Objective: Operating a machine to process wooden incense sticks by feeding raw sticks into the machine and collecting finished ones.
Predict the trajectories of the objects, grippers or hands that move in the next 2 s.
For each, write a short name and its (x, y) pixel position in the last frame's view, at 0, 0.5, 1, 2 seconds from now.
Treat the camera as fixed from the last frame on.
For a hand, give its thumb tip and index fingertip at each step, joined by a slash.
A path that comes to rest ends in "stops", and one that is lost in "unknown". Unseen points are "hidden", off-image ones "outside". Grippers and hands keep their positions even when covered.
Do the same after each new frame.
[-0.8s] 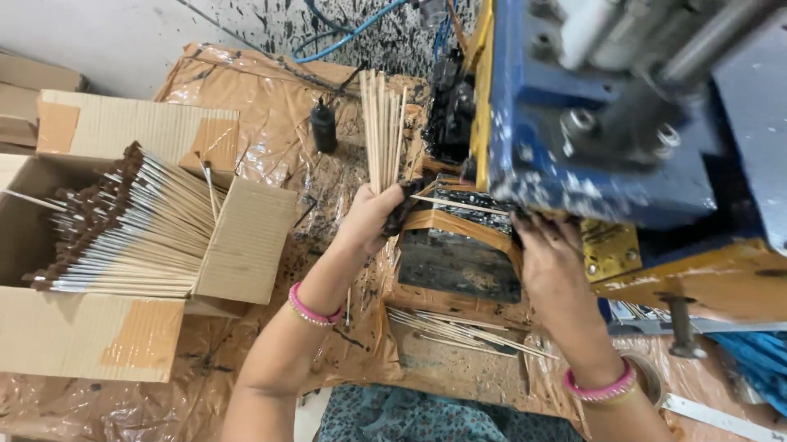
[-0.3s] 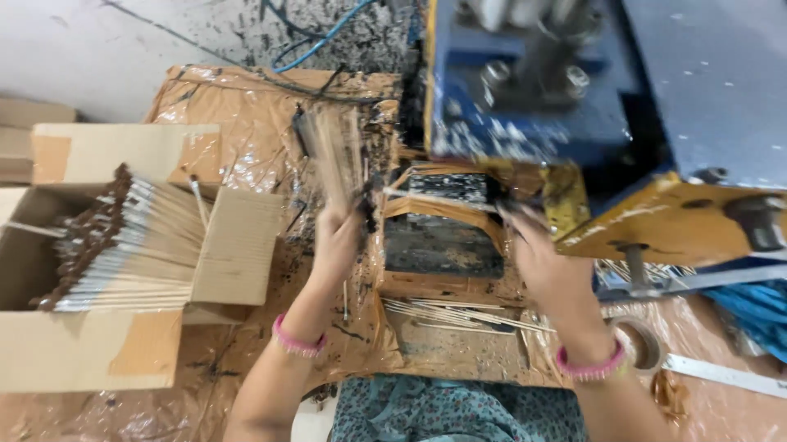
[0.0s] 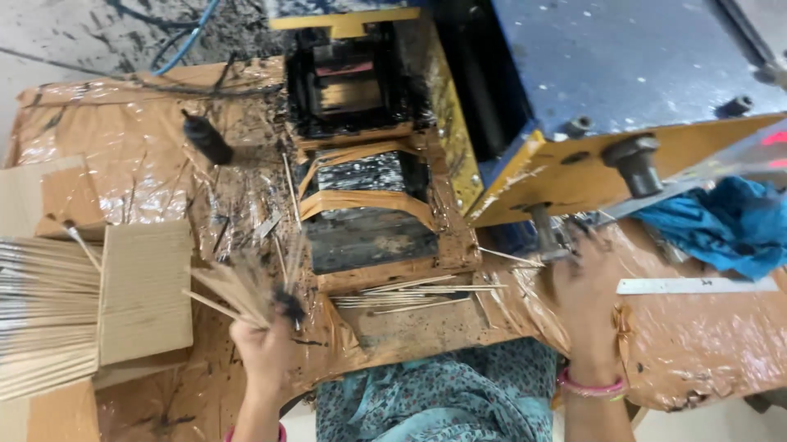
bundle of wooden sticks: (246, 292) (239, 158) (247, 131) (271, 179)
single thin wooden stick: hidden (348, 197) (356, 175) hidden
left hand: (281, 301)/(291, 305) (285, 211)/(290, 215) (295, 175)/(296, 188) (291, 232)/(296, 244)
right hand: (558, 252)/(562, 236) (420, 212)/(408, 197) (436, 191)/(432, 194) (441, 224)/(426, 209)

